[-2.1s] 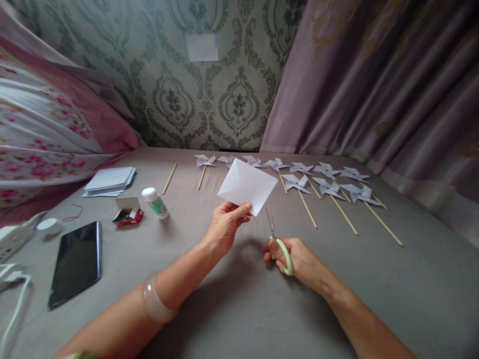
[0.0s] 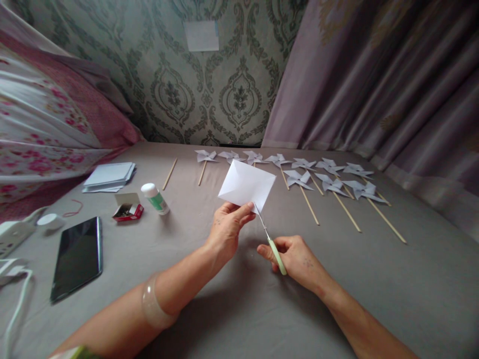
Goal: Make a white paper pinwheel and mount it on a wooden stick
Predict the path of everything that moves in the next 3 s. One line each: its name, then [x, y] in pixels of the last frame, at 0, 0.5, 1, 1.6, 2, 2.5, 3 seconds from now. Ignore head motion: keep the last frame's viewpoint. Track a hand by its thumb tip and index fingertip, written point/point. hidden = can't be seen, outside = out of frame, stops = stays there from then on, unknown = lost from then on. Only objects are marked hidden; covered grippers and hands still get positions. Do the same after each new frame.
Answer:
green-handled scissors: [270, 241] [270, 240] [271, 240] [271, 239] [271, 237] [271, 238] [281, 254]
left hand: [256, 204]/[250, 202] [256, 203]/[250, 202] [260, 207]/[253, 205] [263, 209]/[256, 209] [262, 208]/[256, 206] [262, 209]/[255, 205] [243, 201]/[238, 202]
right hand: [254, 248]/[274, 263] [255, 246]/[275, 264] [254, 245]/[274, 262] [256, 244]/[274, 261] [256, 243]/[276, 262] [257, 243]/[276, 261] [267, 264]/[284, 270]

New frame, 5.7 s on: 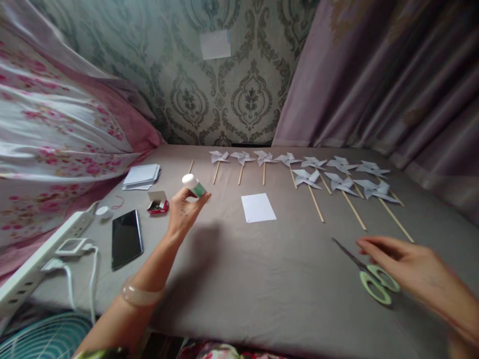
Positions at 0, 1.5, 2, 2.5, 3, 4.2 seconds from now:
white and green glue stick: [195, 186] [260, 194] [258, 196] stops
left hand: [210, 195]/[203, 195] [256, 225]/[258, 225] stops
right hand: [356, 244]/[358, 245] [262, 194]/[256, 186] [259, 196]/[254, 188] [255, 193]/[251, 187] [253, 195]/[256, 188] [256, 196]/[251, 190]

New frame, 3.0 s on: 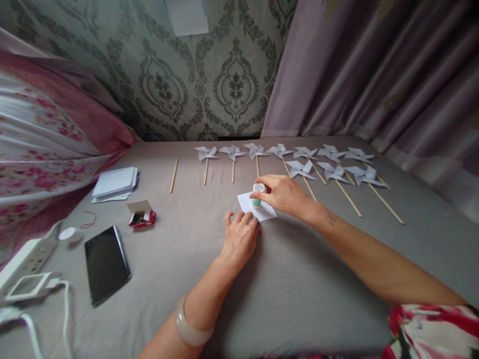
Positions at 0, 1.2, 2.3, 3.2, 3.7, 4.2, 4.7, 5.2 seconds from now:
white and green glue stick: [257, 195] [257, 198] [257, 196] [272, 187] [235, 199] [192, 200] [163, 201] [163, 200]
left hand: [256, 226]/[259, 226] [256, 226]/[258, 225] [256, 227]/[258, 226] [261, 215]/[256, 205] [245, 207]/[241, 203] unknown
right hand: [252, 195]/[254, 187] [256, 196]/[249, 189] [258, 193]/[249, 189] [285, 191]/[281, 194] [268, 216]/[257, 220] [284, 211]/[282, 210] [288, 207]/[287, 206] [289, 205]/[287, 206]

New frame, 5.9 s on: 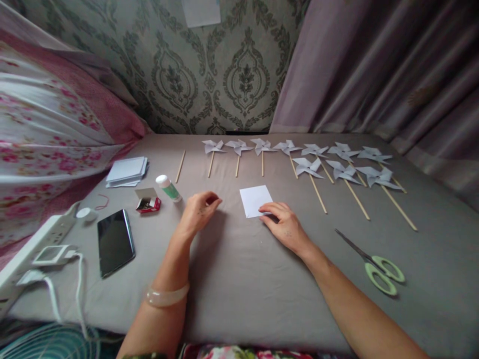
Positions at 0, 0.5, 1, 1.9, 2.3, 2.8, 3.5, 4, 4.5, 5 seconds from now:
left hand: [220, 201]/[219, 204] [244, 217]/[257, 211] [256, 225]/[256, 218] [255, 218]/[257, 219] stops

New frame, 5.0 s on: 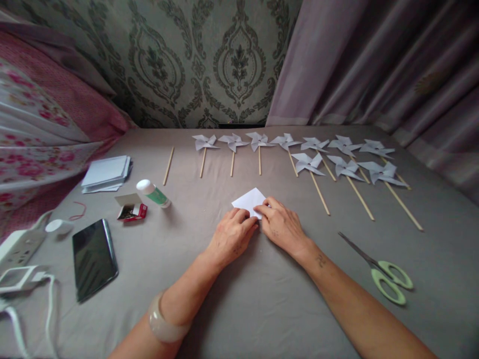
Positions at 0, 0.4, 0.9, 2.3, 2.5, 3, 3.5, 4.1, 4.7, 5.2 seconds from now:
left hand: [256, 227]/[257, 222] [255, 225]/[255, 222] [258, 234]/[252, 227] [237, 225]/[247, 221] [236, 226]/[246, 224] [237, 226]/[246, 223] [238, 225]/[246, 220] [238, 227]/[248, 223] [246, 224]/[252, 219] [246, 224]/[252, 219]
right hand: [264, 214]/[254, 212] [265, 213]/[253, 212] [284, 204]/[276, 198] [256, 229]/[251, 225] [255, 229]/[252, 228] [255, 225]/[253, 227] [257, 216]/[255, 220] [256, 211]/[254, 213] stops

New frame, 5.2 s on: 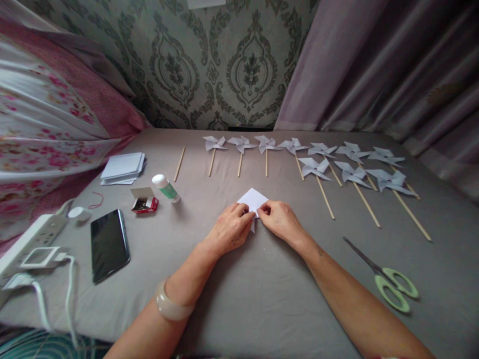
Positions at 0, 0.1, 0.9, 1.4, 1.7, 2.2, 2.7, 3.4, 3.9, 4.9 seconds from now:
left hand: [251, 222]/[257, 218] [251, 221]/[256, 218] [252, 221]/[256, 218] [253, 223]/[257, 219] [254, 224]/[256, 219] [254, 224]/[256, 219] [254, 224]/[256, 220] [252, 220]/[256, 215] [230, 199]/[233, 201] [237, 204]/[239, 207]
right hand: [261, 210]/[259, 213] [261, 210]/[259, 213] [261, 211]/[259, 212] [261, 210]/[257, 209] [261, 211]/[259, 209] [260, 211]/[256, 209] [260, 211]/[254, 208] [263, 211]/[254, 213] [262, 211]/[255, 215] [278, 197]/[267, 194]

